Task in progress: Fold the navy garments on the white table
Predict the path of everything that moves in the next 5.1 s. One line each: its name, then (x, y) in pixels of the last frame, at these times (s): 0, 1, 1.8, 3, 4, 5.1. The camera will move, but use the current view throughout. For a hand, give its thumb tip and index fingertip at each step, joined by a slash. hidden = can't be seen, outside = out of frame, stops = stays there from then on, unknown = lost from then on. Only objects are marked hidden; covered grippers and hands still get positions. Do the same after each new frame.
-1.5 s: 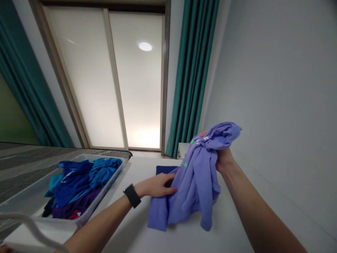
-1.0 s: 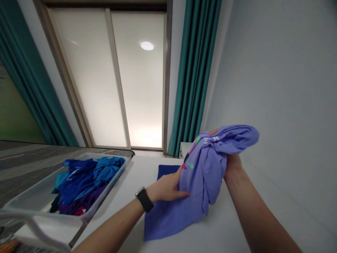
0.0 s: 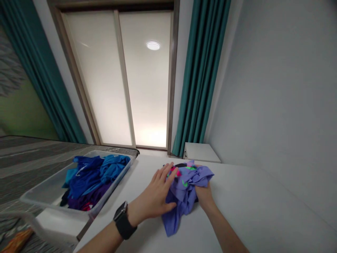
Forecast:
lavender printed T-shirt: (185, 190) (82, 193) (64, 188) (79, 188) stops
navy polo shirt with striped trim: (173, 170) (173, 170) (173, 170) (177, 181) (179, 184) (172, 189)
left hand: (172, 201)/(179, 170) (81, 192)/(87, 171) (99, 193)/(108, 173) (159, 174)/(162, 172) (166, 187)/(169, 178) (149, 166)/(150, 167)
right hand: (190, 174)/(189, 168) (165, 200)/(161, 199) (164, 206)/(160, 208) (177, 189)/(172, 178) (186, 186)/(185, 174) (185, 189)/(183, 175)

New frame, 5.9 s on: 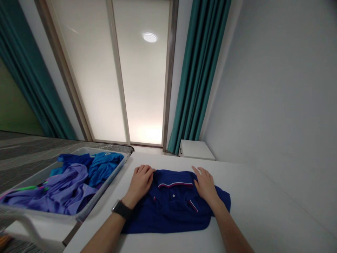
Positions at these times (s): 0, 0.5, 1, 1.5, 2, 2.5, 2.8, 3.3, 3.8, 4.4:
navy polo shirt with striped trim: (174, 202) (174, 202) (172, 208) (170, 204) (176, 201) (175, 201) (179, 183) (174, 207) (173, 209) (177, 140)
left hand: (153, 175)/(157, 172) (159, 175)/(160, 179) (156, 183)/(158, 183) (147, 165)/(147, 157) (163, 186)/(166, 174) (155, 194)/(163, 185) (152, 168)/(155, 170) (149, 168)/(150, 172) (160, 189)/(156, 190) (153, 112)/(149, 120)
right hand: (196, 179)/(191, 169) (189, 175)/(187, 179) (192, 173)/(190, 179) (185, 182)/(179, 178) (189, 175)/(184, 169) (206, 199)/(200, 198) (216, 175)/(209, 171) (199, 222)/(186, 218) (184, 180)/(178, 179) (205, 122)/(198, 121)

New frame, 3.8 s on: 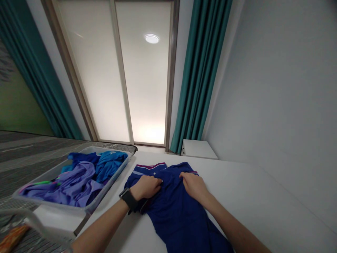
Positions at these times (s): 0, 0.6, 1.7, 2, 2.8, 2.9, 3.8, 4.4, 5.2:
navy polo shirt with striped trim: (174, 204) (174, 137) (165, 180) (134, 153) hidden hidden (88, 178) (84, 177) (84, 177)
left hand: (162, 186)/(159, 186) (155, 112)/(151, 120) (159, 174)/(160, 163) (128, 150)/(127, 141) unknown
right hand: (185, 178)/(179, 176) (203, 122)/(197, 120) (178, 176)/(177, 169) (175, 180)/(174, 171) (169, 188)/(169, 178) (169, 188)/(169, 178) (169, 189)/(168, 178) (184, 185)/(179, 178) (181, 190)/(177, 180)

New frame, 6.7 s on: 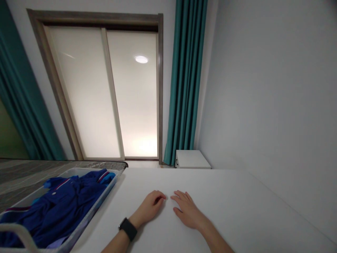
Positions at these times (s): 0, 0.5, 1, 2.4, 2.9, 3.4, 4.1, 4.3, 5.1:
navy polo shirt with striped trim: (62, 207) (62, 207) (62, 207) (62, 207) (62, 207) (62, 207) (55, 215) (53, 215) (74, 197)
left hand: (162, 200)/(166, 200) (162, 200)/(166, 200) (162, 200)/(166, 200) (154, 200)/(159, 199) (102, 199)/(109, 190) (51, 211)/(45, 204) (43, 215)/(45, 209) (39, 214)/(45, 210) (65, 208)/(69, 191)
right hand: (176, 209)/(171, 198) (176, 210)/(171, 198) (176, 209)/(171, 198) (172, 210)/(167, 204) (171, 213)/(167, 206) (143, 226)/(136, 222) (61, 210)/(76, 188) (57, 215)/(70, 186) (91, 168)/(93, 169)

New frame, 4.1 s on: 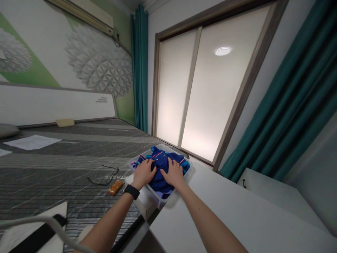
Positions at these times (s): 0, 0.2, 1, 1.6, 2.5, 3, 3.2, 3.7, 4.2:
navy polo shirt with striped trim: (160, 171) (160, 170) (177, 167) (176, 174) (196, 190) (214, 201) (234, 221) (285, 252) outside
left hand: (155, 167)/(155, 163) (155, 165)/(156, 164) (170, 171)/(171, 160) (175, 170)/(173, 159) (176, 178)/(181, 174) (200, 181)/(203, 178) (214, 195)/(219, 192) (255, 217)/(258, 213) (250, 217)/(261, 221)
right hand: (162, 169)/(169, 158) (161, 171)/(167, 155) (189, 151)/(188, 152) (186, 169)/(181, 157) (188, 199)/(188, 165) (213, 193)/(209, 183) (231, 209)/(225, 197) (283, 247)/(266, 213) (289, 251)/(300, 222)

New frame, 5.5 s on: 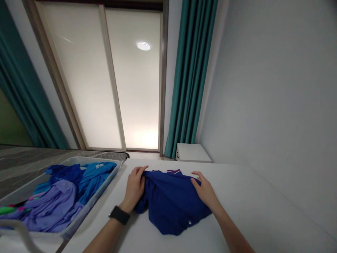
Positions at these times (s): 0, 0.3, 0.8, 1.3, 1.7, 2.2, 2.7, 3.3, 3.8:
navy polo shirt with striped trim: (173, 200) (173, 201) (174, 195) (175, 187) (176, 190) (182, 184) (175, 184) (169, 178) (174, 183)
left hand: (143, 175)/(148, 168) (164, 197)/(170, 192) (167, 218)/(177, 199) (149, 184)/(152, 177) (159, 176)/(160, 170) (163, 177)/(164, 178) (163, 180)/(165, 181) (151, 173)/(153, 172) (167, 183)/(168, 180)
right hand: (192, 178)/(191, 175) (199, 179)/(195, 173) (189, 184)/(185, 176) (194, 183)/(194, 184) (188, 186)/(189, 187) (197, 182)/(196, 182) (183, 185)/(180, 177) (181, 195)/(175, 190) (186, 178)/(181, 176)

